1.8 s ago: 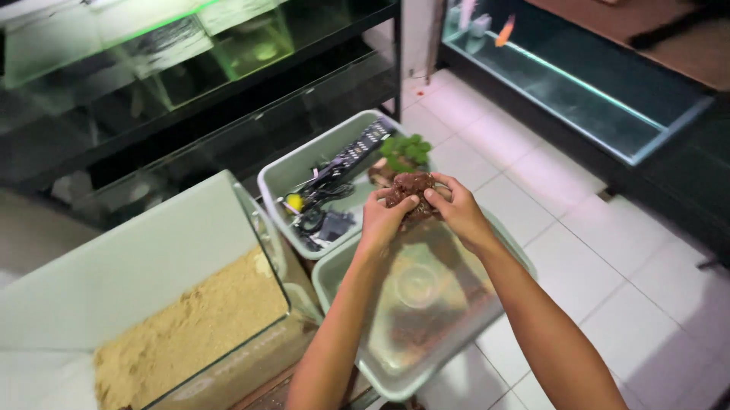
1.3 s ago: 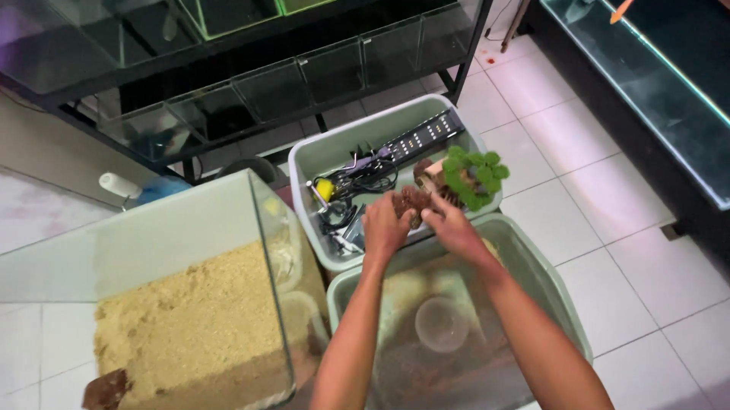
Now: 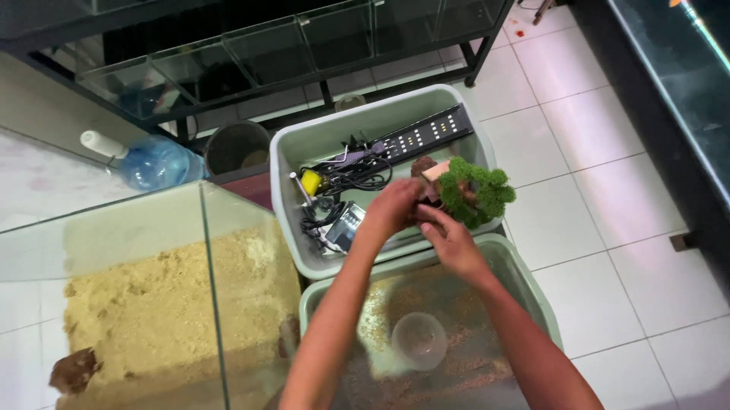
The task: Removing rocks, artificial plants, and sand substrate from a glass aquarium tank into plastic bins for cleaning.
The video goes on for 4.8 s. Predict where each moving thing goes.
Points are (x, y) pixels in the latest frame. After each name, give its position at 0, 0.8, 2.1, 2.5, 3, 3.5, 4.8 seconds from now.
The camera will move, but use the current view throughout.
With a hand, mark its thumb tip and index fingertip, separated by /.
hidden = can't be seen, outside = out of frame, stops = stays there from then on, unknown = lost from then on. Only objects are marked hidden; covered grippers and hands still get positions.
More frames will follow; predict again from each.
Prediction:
reddish lava rock: (425, 200) (393, 221) stops
left hand: (417, 225)/(418, 197) (419, 292)/(439, 274) outside outside outside outside outside
right hand: (422, 225)/(418, 206) (453, 296)/(428, 301) outside outside outside outside outside/(40, 407)

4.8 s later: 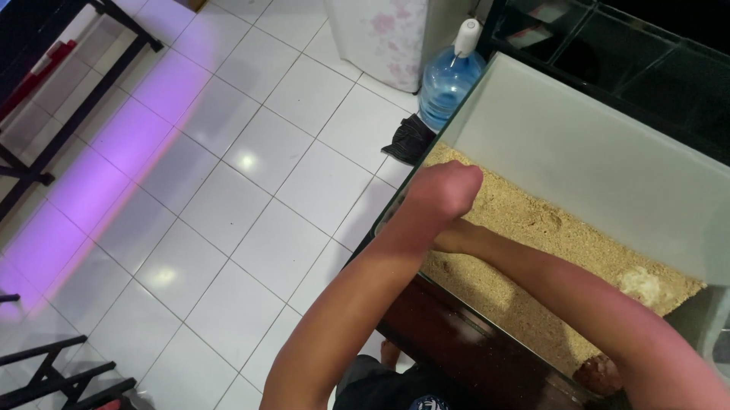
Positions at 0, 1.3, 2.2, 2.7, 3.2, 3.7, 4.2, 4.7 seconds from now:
large reddish-brown lava rock: hidden (687, 262) (668, 223) (654, 205) (663, 236) (633, 225) (634, 221) (646, 203)
left hand: (466, 200)/(459, 198) (724, 398)/outside outside/(682, 234) outside/(660, 219) outside/(665, 255) (716, 258)/(666, 248) (722, 274)/(640, 248) (707, 255)/(652, 226)
right hand: (401, 241)/(403, 228) (714, 350)/outside outside outside outside outside (715, 406)/outside outside/(649, 345)

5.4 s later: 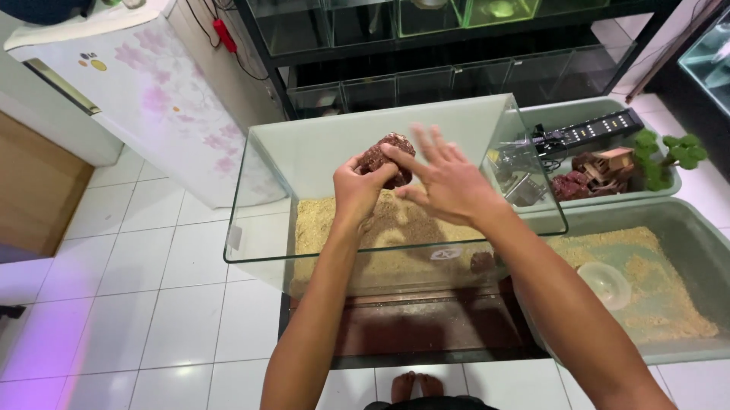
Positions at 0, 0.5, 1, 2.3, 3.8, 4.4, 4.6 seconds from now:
large reddish-brown lava rock: (389, 161) (369, 160) (374, 170) (375, 181) (365, 179) stops
left hand: (398, 167)/(382, 154) (381, 176)/(360, 149) (381, 179)/(366, 155) (362, 167)/(374, 178) (346, 157)/(375, 163) (354, 160)/(359, 170) (350, 159)/(362, 164)
right hand: (387, 192)/(385, 146) (414, 193)/(429, 180) (386, 184)/(402, 140) (385, 211)/(400, 174) (352, 229)/(359, 164) (384, 244)/(397, 218) (371, 209)/(372, 160)

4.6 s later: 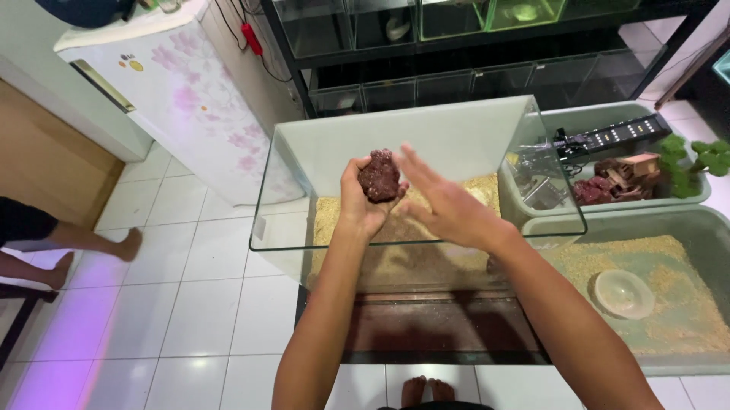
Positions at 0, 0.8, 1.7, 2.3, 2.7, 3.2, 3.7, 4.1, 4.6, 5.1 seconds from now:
large reddish-brown lava rock: (380, 177) (389, 162) (414, 176) (557, 171) outside outside (675, 203) (605, 171) (600, 176) (599, 187)
left hand: (371, 154)/(382, 159) (404, 172)/(384, 142) (400, 159)/(399, 156) (556, 145)/(556, 139) outside outside (701, 182)/(674, 181) (625, 156)/(591, 152) (626, 167)/(599, 158) (615, 192)/(598, 175)
right hand: (391, 201)/(393, 154) (404, 201)/(414, 151) (425, 167)/(425, 149) (594, 173)/(603, 143) outside outside (711, 188)/(704, 180) (635, 168)/(623, 151) (621, 170)/(612, 160) (617, 171)/(607, 170)

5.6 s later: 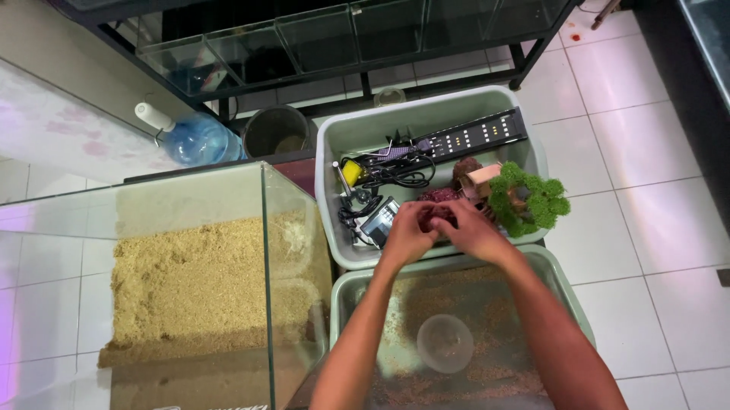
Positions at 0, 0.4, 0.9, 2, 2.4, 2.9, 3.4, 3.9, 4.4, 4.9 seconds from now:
large reddish-brown lava rock: (437, 218) (443, 219) (440, 234) stops
clear round plastic cup: (445, 344) (445, 344) (445, 344) (445, 344) (445, 344) (445, 344) (440, 346) (431, 375) stops
left hand: (442, 231)/(439, 208) (455, 233)/(454, 208) (432, 199)/(437, 194) (442, 397)/(471, 399) (441, 407)/(470, 397) (412, 372)/(430, 363) (400, 371)/(404, 353) (411, 384)/(406, 353) outside outside
right hand: (432, 223)/(435, 208) (446, 228)/(453, 205) (467, 218)/(453, 200) outside outside (464, 355)/(480, 332) (452, 359)/(454, 340) (435, 381)/(433, 352) outside outside

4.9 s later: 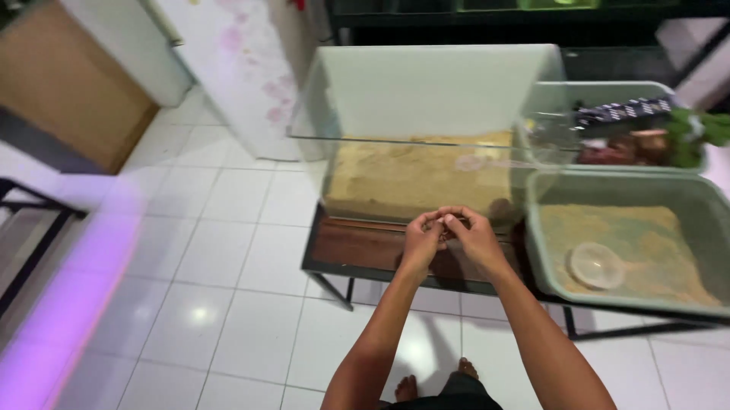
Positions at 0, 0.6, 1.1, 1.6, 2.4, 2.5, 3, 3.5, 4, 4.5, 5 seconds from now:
small reddish-brown lava rock: (501, 212) (501, 212) (501, 212) (501, 212) (516, 188) (517, 172) (496, 112) (466, 73) (481, 89) (616, 90) (660, 100)
left hand: (443, 220)/(444, 214) (434, 111)/(434, 103) (486, 95)/(486, 94) (503, 175)/(515, 165) (524, 183)/(521, 165) (529, 164)/(524, 169) (502, 87)/(498, 100) (466, 46)/(466, 59) (489, 56)/(489, 85) (640, 49)/(624, 77) (673, 91)/(644, 98)
right hand: (445, 216)/(439, 209) (431, 108)/(427, 98) (490, 63)/(483, 67) (501, 121)/(497, 122) (510, 123)/(497, 130) (507, 124)/(497, 127) (507, 55)/(500, 54) (471, 94)/(483, 52) (484, 86)/(495, 66) (631, 77)/(647, 57) (669, 93)/(686, 72)

